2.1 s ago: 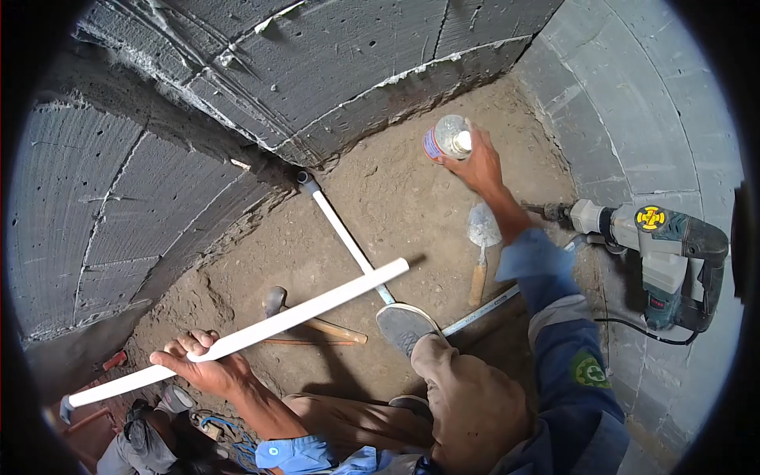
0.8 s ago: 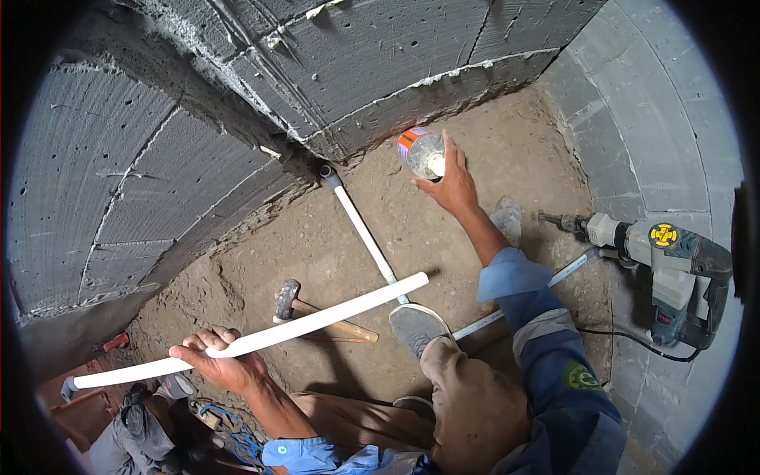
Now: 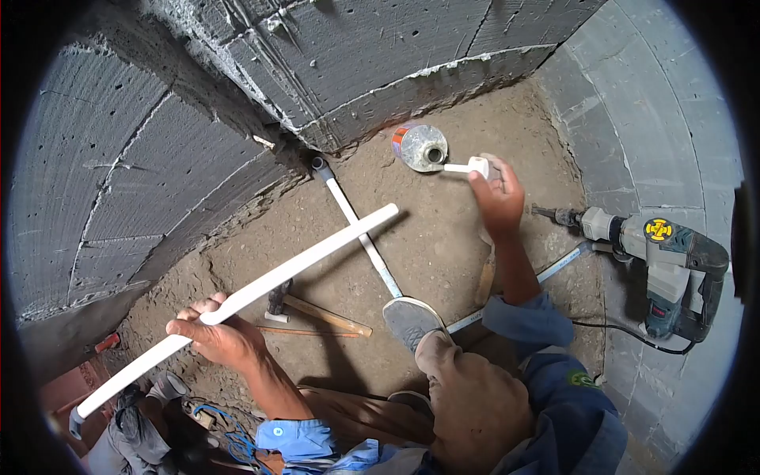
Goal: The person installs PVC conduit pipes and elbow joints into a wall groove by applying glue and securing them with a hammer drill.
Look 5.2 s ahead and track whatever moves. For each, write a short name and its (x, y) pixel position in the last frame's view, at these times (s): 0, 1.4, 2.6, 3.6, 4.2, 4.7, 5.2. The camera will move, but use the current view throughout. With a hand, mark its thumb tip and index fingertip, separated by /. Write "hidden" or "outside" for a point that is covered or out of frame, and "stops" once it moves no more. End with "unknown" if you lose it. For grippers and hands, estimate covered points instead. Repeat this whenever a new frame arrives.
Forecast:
white PVC pipe with grey elbow: (237, 302) (264, 274) (269, 262) (283, 272) (282, 268) (284, 269) (288, 263)
white glue cap with brush: (475, 167) (486, 159) (442, 155) (437, 153) (481, 161) (457, 160) (470, 160)
left hand: (168, 330)/(192, 315) (185, 311)/(193, 292) (205, 307)/(215, 297) (224, 305)/(224, 296) stops
right hand: (470, 176)/(482, 156) (488, 166)/(491, 146) (442, 169)/(447, 144) (441, 164)/(443, 138) (491, 169)/(482, 148) (467, 159)/(455, 152) (481, 161)/(465, 152)

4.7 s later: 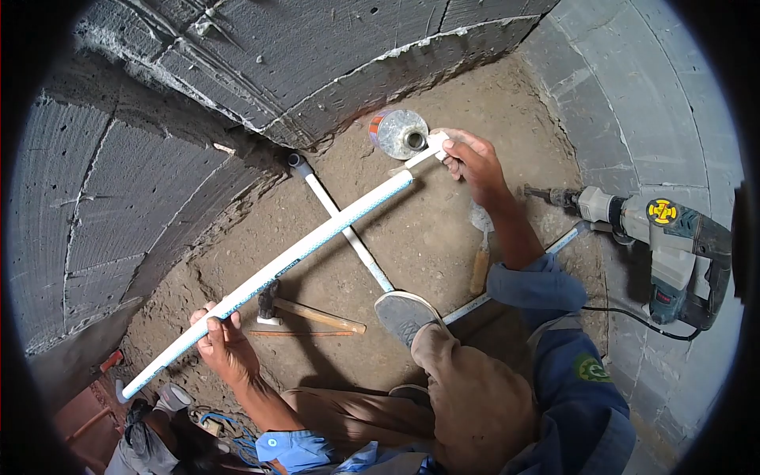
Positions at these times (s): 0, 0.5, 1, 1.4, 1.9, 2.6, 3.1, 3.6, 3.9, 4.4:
white glue cap with brush: (437, 145) (451, 144) (450, 151) (417, 142) (458, 144) (444, 149) (449, 150) (417, 143) (445, 143) (422, 133)
left hand: (209, 322)/(204, 309) (209, 320)/(204, 307) (207, 321)/(202, 309) (212, 325)/(203, 311) (221, 322)/(208, 317) (219, 325)/(207, 317) (219, 329)/(207, 316) (222, 333)/(209, 332) (227, 334)/(214, 335) (229, 338)/(215, 337)
right hand: (448, 144)/(435, 136) (464, 144)/(446, 135) (461, 149)/(444, 145) (421, 151)/(424, 124) (464, 151)/(460, 127) (458, 149)/(441, 142) (463, 147)/(446, 142) (420, 156)/(424, 129) (448, 152)/(453, 123) (429, 135)/(422, 125)

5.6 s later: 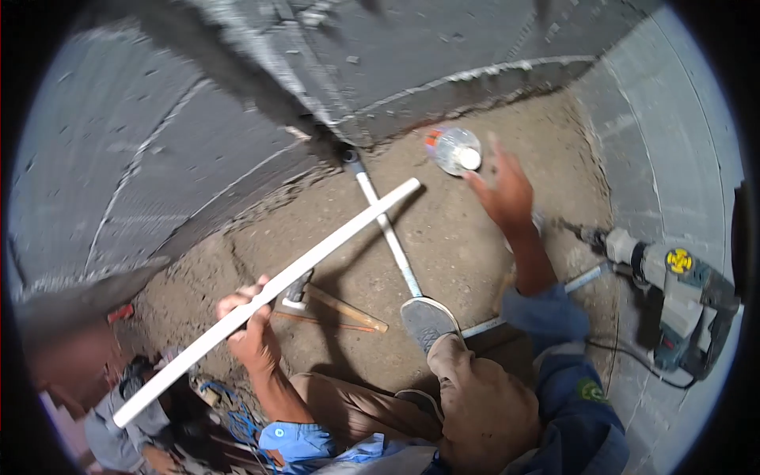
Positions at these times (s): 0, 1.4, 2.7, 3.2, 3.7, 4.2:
white PVC pipe with grey elbow: (273, 289) (227, 14) (245, 40) (285, 30) (126, 13) outside
left hand: (263, 308)/(246, 306) (312, 134)/(295, 103) (304, 139)/(289, 106) (304, 140)/(295, 106) (309, 144)/(299, 129) (300, 128)/(313, 136)

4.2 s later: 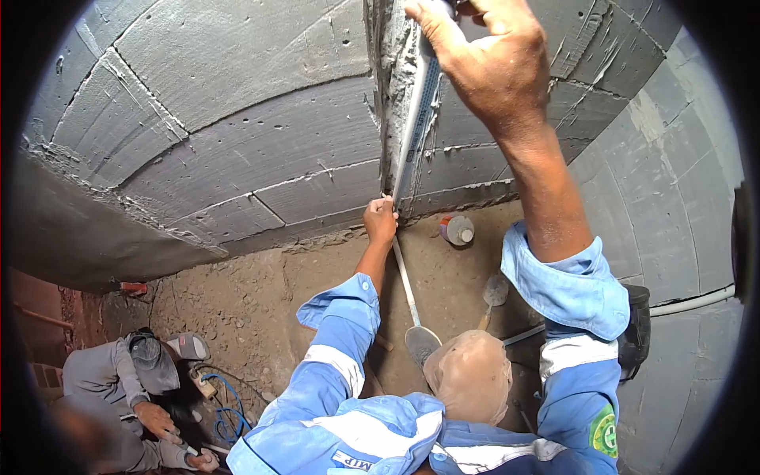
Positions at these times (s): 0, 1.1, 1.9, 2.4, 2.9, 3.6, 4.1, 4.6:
white PVC pipe with grey elbow: (414, 131) (396, 139) (395, 142) (394, 135) (395, 132) (401, 133) (408, 140) (398, 135)
left hand: (389, 195)/(391, 202) (402, 185)/(384, 186) (400, 186)/(384, 190) (398, 188)/(383, 190) (399, 189)/(385, 190) (402, 198)/(389, 192) (402, 207)/(390, 201) (398, 201)/(387, 198)
right hand: (431, 3)/outside outside (391, 10)/(404, 7) (391, 9)/outside (389, 0)/(369, 13) outside/(412, 30) (367, 8)/(389, 20) (370, 6)/(393, 25)

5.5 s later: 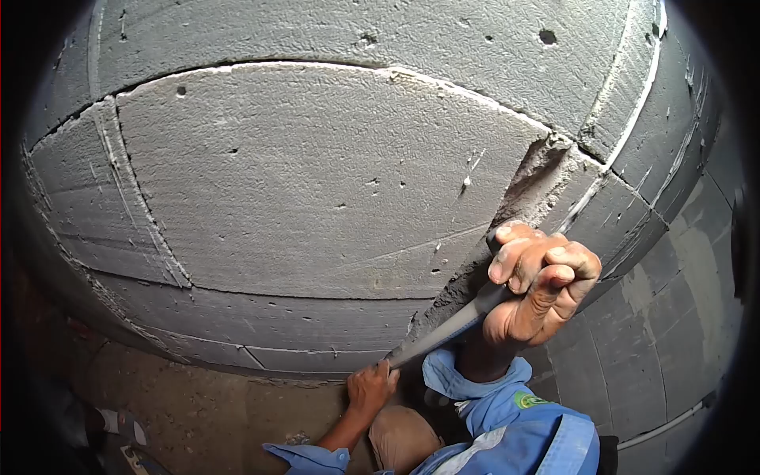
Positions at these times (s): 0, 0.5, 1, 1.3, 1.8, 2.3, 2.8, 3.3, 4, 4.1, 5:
white PVC pipe with grey elbow: (427, 342) (430, 350) (424, 344) (424, 345) (396, 325) (455, 345) (445, 343) (450, 347) (456, 352) (461, 350) (421, 361)
left hand: (397, 373)/(384, 367) (393, 378)/(381, 373) (395, 373)/(382, 368) (396, 373)/(383, 367) (395, 374)/(379, 365) (426, 356)/(409, 341) (426, 353)/(416, 346) (419, 367)/(408, 339) (431, 365)/(412, 351) (431, 368)/(409, 350) (423, 378)/(401, 353)
right hand: (566, 284)/(561, 251) (525, 275)/(557, 268) (560, 293)/(558, 268) (560, 294)/(558, 265) (598, 286)/(593, 201) (585, 283)/(555, 238) (512, 294)/(503, 292) (475, 329)/(504, 306) (529, 286)/(548, 281) (543, 279)/(558, 274) (464, 315)/(487, 292)

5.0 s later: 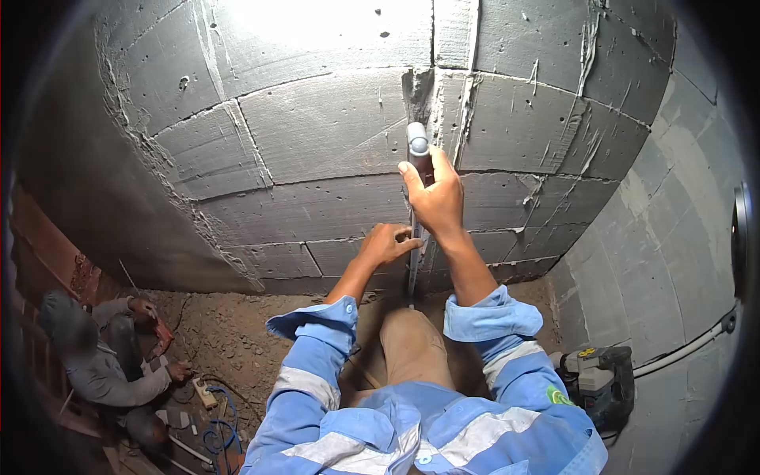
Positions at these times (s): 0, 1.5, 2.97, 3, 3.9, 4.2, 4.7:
white PVC pipe with grey elbow: (414, 226) (440, 228) (442, 222) (441, 223) stops
left hand: (423, 246)/(411, 234) (414, 263)/(415, 271) (432, 243)/(427, 218) (432, 244)/(427, 218) (259, 392)/(255, 392) (245, 391)/(240, 392) (240, 375)/(237, 373)
right hand: (405, 165)/(421, 155) (450, 171)/(460, 168) (432, 173)/(449, 170) (432, 172)/(449, 169) (452, 195)/(467, 179) (462, 216)/(480, 204) (426, 258)/(439, 246)

